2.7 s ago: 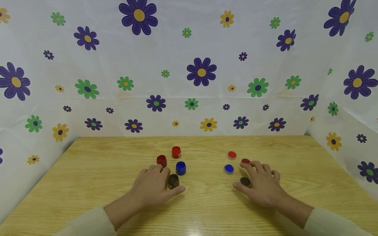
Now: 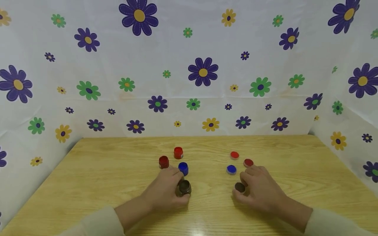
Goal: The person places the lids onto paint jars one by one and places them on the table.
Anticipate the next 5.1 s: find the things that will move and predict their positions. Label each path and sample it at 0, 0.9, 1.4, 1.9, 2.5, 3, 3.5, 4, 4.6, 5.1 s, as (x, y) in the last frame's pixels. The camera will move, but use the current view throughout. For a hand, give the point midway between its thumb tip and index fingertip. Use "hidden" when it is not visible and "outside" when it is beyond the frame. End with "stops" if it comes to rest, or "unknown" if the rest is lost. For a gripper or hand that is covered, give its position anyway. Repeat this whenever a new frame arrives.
dark brown paint jar: (184, 188) (200, 195) (201, 193) (199, 190) (200, 193) (201, 197) hidden hidden hidden hidden
dark brown jar lid: (240, 187) (219, 187) (215, 184) (212, 187) (209, 191) (207, 195) (206, 196) (207, 196) (205, 192) (205, 192)
left hand: (179, 186) (193, 195) (194, 193) (190, 188) (195, 191) (195, 194) (196, 195) (197, 196) (196, 192) (195, 192)
right hand: (231, 185) (210, 185) (207, 183) (205, 184) (202, 189) (200, 193) (200, 194) (200, 194) (199, 189) (199, 190)

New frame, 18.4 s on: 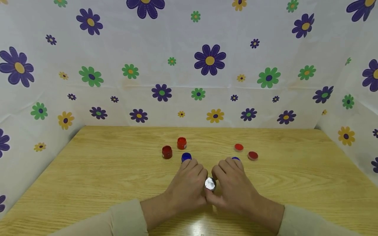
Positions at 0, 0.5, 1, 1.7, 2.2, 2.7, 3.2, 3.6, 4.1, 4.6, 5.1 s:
dark brown paint jar: hidden hidden hidden hidden hidden hidden (176, 190) (157, 185) (139, 177) stops
dark brown jar lid: (210, 184) (209, 182) (210, 183) (209, 188) (209, 189) (208, 187) (178, 186) (157, 181) (139, 173) stops
left hand: (197, 183) (200, 183) (198, 182) (200, 186) (201, 187) (198, 188) (174, 185) (155, 180) (139, 172) (158, 169) (173, 166)
right hand: (204, 181) (203, 179) (203, 180) (203, 184) (204, 185) (204, 181) (218, 178) (231, 171) (239, 166) (236, 164) (235, 161)

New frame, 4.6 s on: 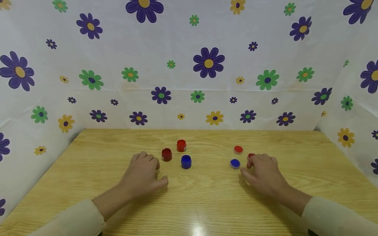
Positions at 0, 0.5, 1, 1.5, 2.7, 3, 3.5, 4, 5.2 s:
blue paint jar: (186, 162) (186, 162) (186, 162) (187, 161) (189, 185) (194, 190) (204, 191) (204, 188) (202, 188)
blue jar lid: (235, 163) (235, 163) (235, 163) (235, 162) (234, 175) (229, 180) (221, 185) (212, 186) (207, 185)
left hand: (158, 171) (173, 168) (178, 163) (180, 162) (182, 183) (187, 188) (195, 189) (198, 187) (197, 186)
right hand: (236, 166) (234, 163) (230, 161) (227, 162) (225, 172) (219, 178) (212, 183) (204, 184) (200, 184)

